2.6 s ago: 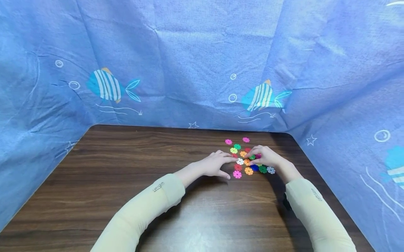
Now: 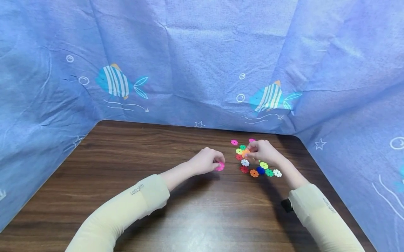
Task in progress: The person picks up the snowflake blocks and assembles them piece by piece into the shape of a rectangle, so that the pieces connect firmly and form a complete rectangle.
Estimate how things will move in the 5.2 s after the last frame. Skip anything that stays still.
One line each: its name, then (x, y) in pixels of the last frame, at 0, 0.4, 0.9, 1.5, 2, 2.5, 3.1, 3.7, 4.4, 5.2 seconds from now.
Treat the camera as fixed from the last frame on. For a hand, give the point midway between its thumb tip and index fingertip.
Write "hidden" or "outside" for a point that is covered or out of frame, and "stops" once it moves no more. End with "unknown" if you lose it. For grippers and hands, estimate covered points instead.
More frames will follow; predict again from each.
pink snowflake block: (220, 167) (214, 157) (205, 150) (205, 152) (206, 156) (206, 156) (208, 161) (209, 164) (210, 163) (193, 161)
yellow-orange snowflake block: (246, 153) (236, 152) (225, 155) (218, 153) (214, 157) (213, 157) (214, 162) (213, 164) (214, 164) (200, 163)
left hand: (223, 165) (215, 154) (206, 150) (205, 153) (208, 157) (207, 157) (208, 162) (209, 164) (210, 165) (194, 163)
right hand: (247, 157) (235, 152) (223, 154) (218, 152) (214, 154) (213, 156) (213, 160) (212, 162) (214, 161) (247, 157)

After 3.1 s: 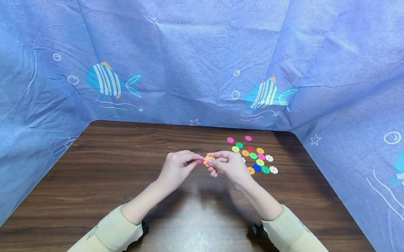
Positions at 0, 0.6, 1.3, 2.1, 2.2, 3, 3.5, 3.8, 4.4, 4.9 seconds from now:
pink snowflake block: (202, 161) (203, 164) (204, 163) (187, 161) (185, 161) (178, 161) (180, 160) (181, 160) stops
yellow-orange snowflake block: (208, 161) (208, 164) (208, 163) (194, 163) (193, 164) (185, 163) (187, 162) (188, 162) stops
orange snowflake block: (251, 170) (251, 170) (251, 170) (251, 170) (251, 170) (251, 170) (251, 170) (250, 170) (241, 159) (229, 153)
left hand: (203, 161) (203, 163) (204, 164) (189, 163) (187, 164) (180, 164) (182, 163) (182, 162) stops
right hand: (207, 159) (207, 162) (209, 160) (243, 155) (244, 157) (250, 171) (251, 172) (251, 170) (243, 159) (231, 154)

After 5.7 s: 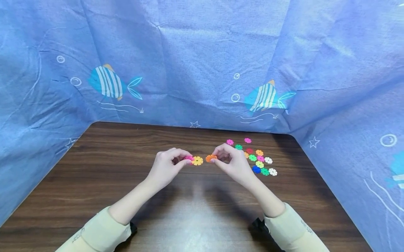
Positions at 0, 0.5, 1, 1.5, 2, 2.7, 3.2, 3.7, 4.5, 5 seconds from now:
pink snowflake block: (190, 159) (192, 160) (193, 161) (194, 161) (194, 162) (189, 157) (185, 159) (184, 159) (182, 157) (181, 157)
yellow-orange snowflake block: (198, 161) (199, 162) (200, 163) (200, 163) (201, 163) (196, 160) (192, 162) (191, 161) (190, 160) (188, 160)
orange snowflake block: (211, 158) (208, 160) (209, 161) (209, 161) (210, 162) (205, 160) (202, 162) (200, 161) (198, 160) (197, 160)
left hand: (191, 161) (194, 162) (196, 162) (196, 163) (197, 163) (191, 159) (187, 161) (186, 160) (184, 159) (182, 159)
right hand: (211, 160) (209, 162) (210, 162) (210, 163) (209, 163) (219, 158) (233, 162) (239, 169) (241, 171) (244, 170)

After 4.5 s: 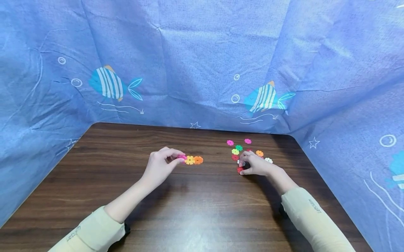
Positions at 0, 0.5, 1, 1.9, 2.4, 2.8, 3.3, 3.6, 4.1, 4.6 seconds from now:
pink snowflake block: (182, 157) (181, 158) (181, 156) (184, 157) (188, 158) (190, 159) (191, 160) (192, 161) (193, 161) (189, 159)
yellow-orange snowflake block: (190, 160) (188, 160) (189, 158) (191, 159) (195, 160) (197, 161) (197, 162) (199, 162) (199, 163) (196, 161)
orange snowflake block: (198, 160) (197, 160) (197, 158) (200, 160) (204, 160) (205, 161) (206, 163) (207, 163) (207, 163) (204, 161)
red snowflake block: (241, 170) (246, 167) (241, 162) (222, 157) (213, 162) (212, 163) (213, 163) (214, 164) (215, 164) (212, 161)
left hand: (184, 159) (183, 160) (183, 158) (187, 159) (191, 159) (192, 161) (193, 161) (194, 161) (195, 162) (191, 161)
right hand: (241, 172) (244, 171) (239, 165) (221, 156) (213, 159) (212, 160) (212, 159) (212, 160) (212, 160) (221, 157)

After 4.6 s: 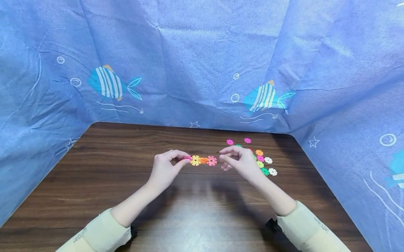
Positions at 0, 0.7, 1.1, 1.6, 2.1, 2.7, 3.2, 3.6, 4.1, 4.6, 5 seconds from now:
pink snowflake block: (188, 159) (182, 157) (182, 157) (183, 157) (181, 155) (180, 157) (180, 159) (179, 157) (180, 156) (182, 157) (181, 163)
orange snowflake block: (203, 160) (198, 159) (197, 159) (199, 159) (196, 155) (196, 158) (195, 155) (195, 155) (197, 156) (199, 156) (199, 161)
red snowflake block: (211, 161) (206, 160) (205, 160) (207, 158) (203, 155) (202, 158) (201, 153) (202, 154) (203, 155) (206, 155) (205, 159)
white snowflake block: hidden (241, 163) (241, 163) (241, 162) (241, 162) (243, 159) (241, 151) (233, 147) (224, 150) (217, 155) (215, 157)
right hand: (220, 156) (234, 157) (239, 161) (241, 165) (242, 165) (244, 160) (240, 152) (233, 146) (224, 150) (217, 156) (216, 159)

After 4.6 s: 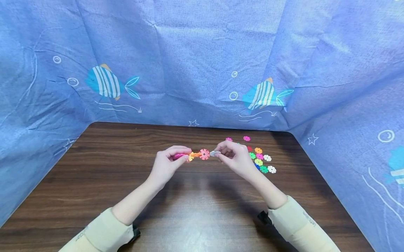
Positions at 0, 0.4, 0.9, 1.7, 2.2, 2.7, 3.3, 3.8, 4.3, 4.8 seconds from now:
pink snowflake block: (180, 155) (179, 162) (178, 162) (176, 163) (172, 161) (170, 160) (172, 161) (174, 161) stops
yellow-orange snowflake block: (191, 157) (188, 160) (185, 162) (183, 163) (179, 160) (177, 160) (178, 160) (181, 160) stops
orange snowflake block: (197, 155) (197, 160) (194, 162) (192, 163) (188, 160) (186, 160) (187, 160) stops
red snowflake block: (204, 154) (203, 158) (201, 161) (200, 163) (196, 159) (194, 160) (196, 161) stops
white snowflake block: (215, 153) (213, 156) (210, 159) (207, 161) (204, 158) (203, 160) (204, 160) stops
left hand: (190, 155) (195, 160) (197, 162) (195, 164) (191, 160) (188, 161) (190, 162) stops
right hand: (215, 155) (214, 157) (211, 160) (208, 162) (218, 154) (235, 152) (236, 154) (234, 156) (235, 157) (232, 152)

